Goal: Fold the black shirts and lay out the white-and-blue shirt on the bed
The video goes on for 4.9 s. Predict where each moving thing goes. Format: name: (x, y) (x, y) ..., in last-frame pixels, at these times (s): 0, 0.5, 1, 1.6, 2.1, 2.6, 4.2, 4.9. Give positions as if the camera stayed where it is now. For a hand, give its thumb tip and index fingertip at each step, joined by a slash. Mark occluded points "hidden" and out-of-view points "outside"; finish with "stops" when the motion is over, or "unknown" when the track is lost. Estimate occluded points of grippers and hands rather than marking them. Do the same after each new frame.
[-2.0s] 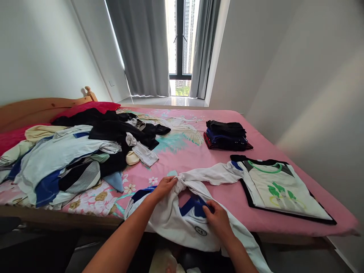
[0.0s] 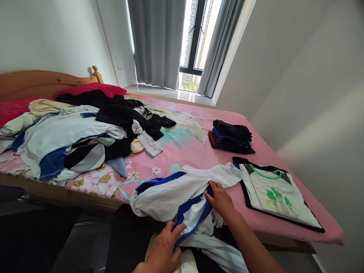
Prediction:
white-and-blue long-sleeved shirt: (183, 203) (188, 203) (186, 208) (192, 211) (192, 212) (208, 216) (223, 225) (233, 227)
left hand: (172, 251)/(185, 228) (169, 235)/(173, 235) (189, 270)/(189, 267) (181, 255)/(190, 226) outside/(211, 264) (186, 225)/(184, 221) (182, 171)/(177, 174) (199, 222)/(201, 214)
right hand: (208, 193)/(209, 181) (237, 200)/(237, 196) (220, 208)/(221, 204) (254, 238)/(248, 229) (239, 233)/(234, 228) (272, 235)/(272, 231) unknown

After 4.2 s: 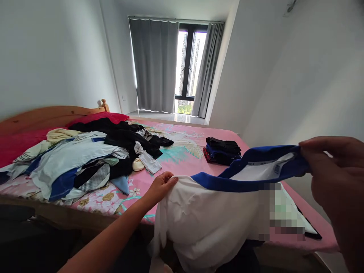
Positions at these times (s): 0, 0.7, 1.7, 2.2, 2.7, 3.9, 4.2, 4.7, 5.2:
white-and-blue long-sleeved shirt: (210, 216) (216, 215) (219, 211) (204, 198) (193, 188) (191, 182) (191, 183) (191, 186) (183, 186)
left hand: (178, 177)/(175, 181) (196, 227)/(198, 218) (171, 194)/(170, 194) unknown

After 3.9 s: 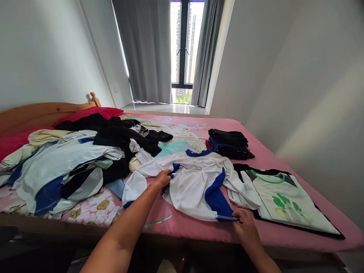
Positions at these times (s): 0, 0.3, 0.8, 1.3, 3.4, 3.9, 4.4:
white-and-blue long-sleeved shirt: (195, 184) (194, 184) (195, 188) (186, 191) (192, 238) (188, 198) (185, 176)
left hand: (171, 176)/(172, 171) (154, 191)/(159, 185) (160, 196)/(164, 191) (114, 203)/(118, 193) (113, 167)/(118, 168) unknown
right hand: (235, 220)/(233, 216) (245, 219)/(249, 218) (242, 228)/(245, 224) (256, 226)/(250, 218) unknown

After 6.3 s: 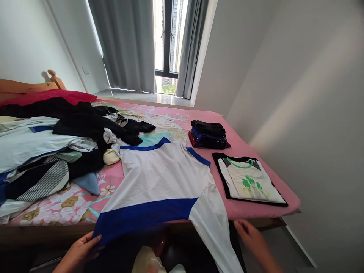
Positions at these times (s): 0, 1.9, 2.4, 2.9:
white-and-blue long-sleeved shirt: (165, 182) (168, 103) (166, 143) (165, 167)
left hand: (105, 234)/(102, 231) outside unknown

